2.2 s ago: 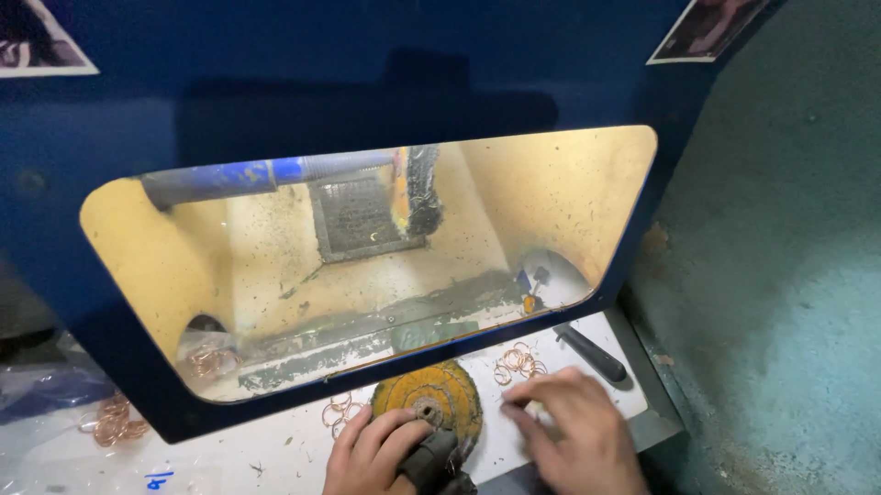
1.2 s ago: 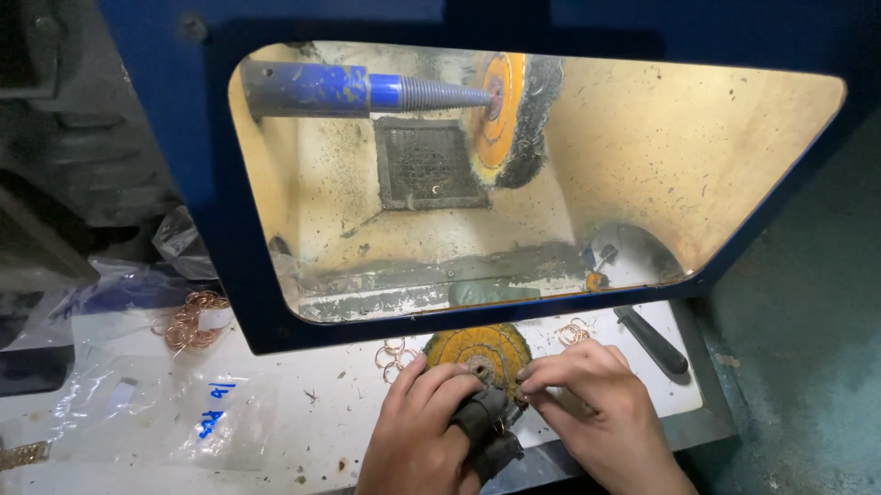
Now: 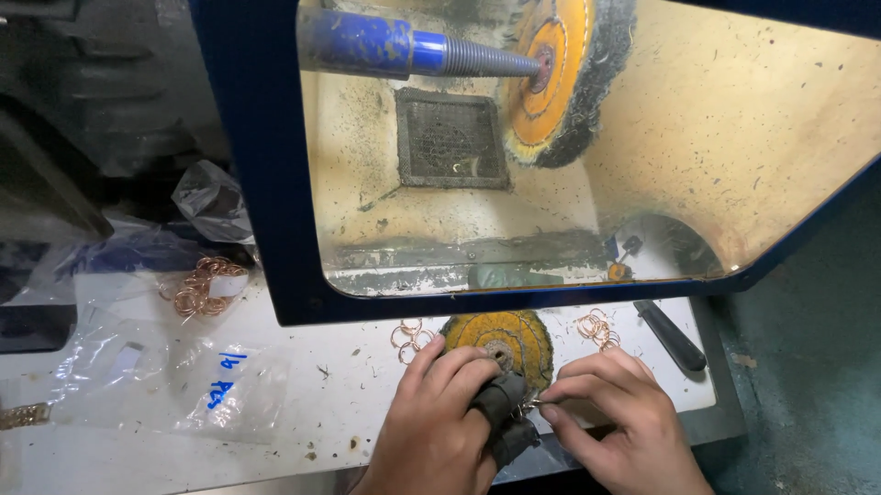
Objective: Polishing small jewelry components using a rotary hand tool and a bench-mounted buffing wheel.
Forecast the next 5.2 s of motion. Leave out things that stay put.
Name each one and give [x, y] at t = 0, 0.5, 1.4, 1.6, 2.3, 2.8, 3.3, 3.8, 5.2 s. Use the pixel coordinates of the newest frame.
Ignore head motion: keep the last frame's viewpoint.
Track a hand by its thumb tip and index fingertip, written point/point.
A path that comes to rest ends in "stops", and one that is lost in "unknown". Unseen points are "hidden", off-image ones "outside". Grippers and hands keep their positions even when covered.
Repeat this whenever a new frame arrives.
left hand: [492, 446]/[496, 407] [494, 438]/[484, 421] [495, 440]/[491, 414] [491, 444]/[488, 420] [494, 442]/[488, 426] [500, 436]/[495, 417] [495, 432]/[485, 428] [498, 425]/[490, 418] [509, 426]/[492, 416]
right hand: [545, 403]/[549, 399] [541, 393]/[536, 391] [537, 419]/[566, 406] [534, 421]/[563, 407] [527, 423]/[553, 397] [528, 424]/[564, 410] [532, 421]/[553, 396] [523, 422]/[552, 393] [524, 422]/[545, 403]

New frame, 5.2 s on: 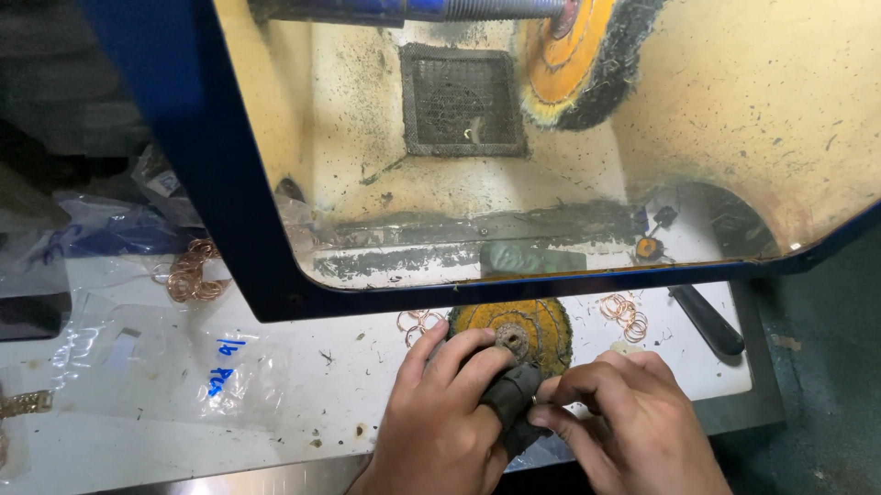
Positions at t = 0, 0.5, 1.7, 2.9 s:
left hand: [521, 417]/[503, 405] [504, 424]/[498, 410] [503, 419]/[503, 425] [498, 428]/[496, 398]

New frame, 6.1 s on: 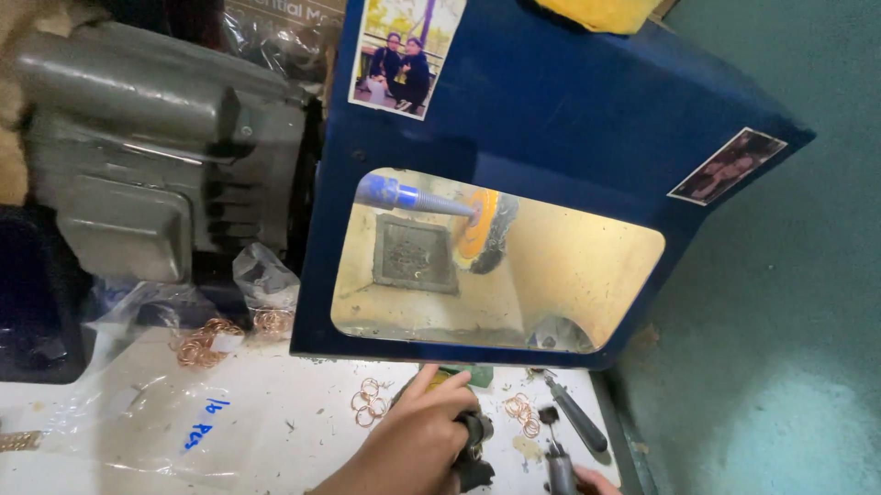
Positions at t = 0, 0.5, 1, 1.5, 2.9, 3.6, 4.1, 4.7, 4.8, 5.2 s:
grey rotary handpiece with small buff: [560, 470] [517, 437] [537, 452] [539, 445] [514, 465] stops
small stack of copper rings: [476, 448] [477, 439] [476, 453] [465, 467] stops
left hand: [449, 464]/[453, 459] [443, 463]/[444, 450] [440, 482]/[443, 466] outside/[451, 469] outside/[454, 460] [435, 494]/[459, 457] outside/[452, 466] outside/[460, 459] outside/[459, 462] [436, 489]/[461, 457]
right hand: [552, 483]/[566, 453] [515, 442]/[518, 420] [522, 470]/[545, 433] [524, 446]/[537, 426] [489, 478]/[499, 446] [491, 476]/[500, 444] [488, 479]/[502, 445] [491, 479]/[502, 447] stops

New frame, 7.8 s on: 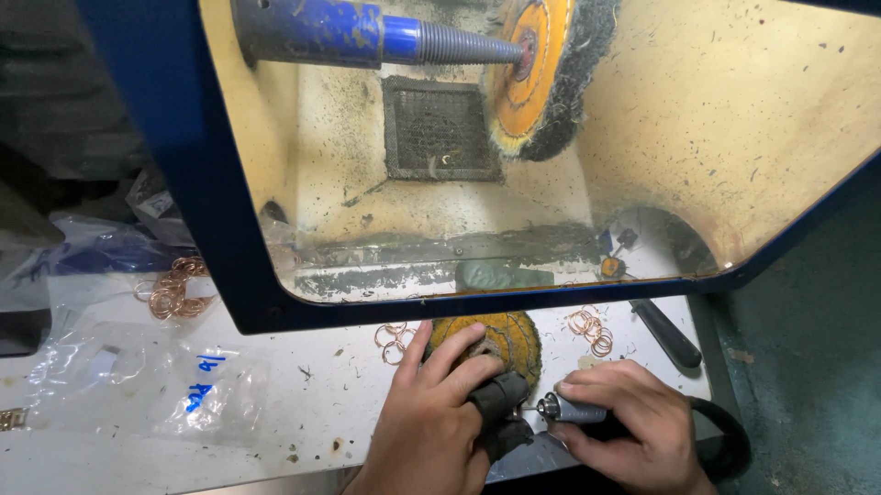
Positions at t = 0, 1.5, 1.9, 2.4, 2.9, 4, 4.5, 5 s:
grey rotary handpiece with small buff: [580, 410] [578, 410] [576, 410] [642, 393] [638, 385] [640, 386] hidden hidden
small stack of copper rings: [513, 412] [515, 414] [514, 413] hidden hidden [355, 428] hidden hidden
left hand: [479, 448]/[501, 403] [476, 451]/[492, 414] [477, 452]/[496, 407] [488, 439]/[509, 406] [499, 439]/[519, 399] [347, 443]/[323, 389] [339, 453]/[323, 378] [321, 437]/[327, 374]
right hand: [550, 425]/[564, 390] [550, 425]/[566, 391] [546, 424]/[564, 392] [616, 393]/[645, 370] [616, 377]/[642, 362] [615, 392]/[644, 363] unknown

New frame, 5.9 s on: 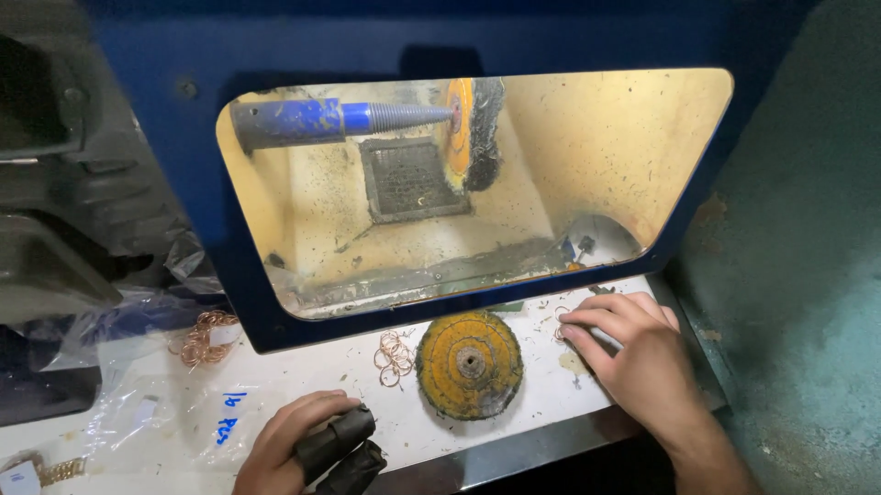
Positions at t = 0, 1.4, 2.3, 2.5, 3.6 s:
small copper ring: [563, 331] [484, 404] [489, 406] [491, 408] hidden
left hand: [333, 446]/[358, 408] [375, 461]/[360, 407] [469, 441]/[462, 412] [480, 434]/[478, 395] [467, 438]/[468, 405]
right hand: [564, 335]/[564, 325] [495, 397]/[482, 384] [488, 395]/[497, 366] [511, 389]/[525, 362] [506, 381]/[500, 383]

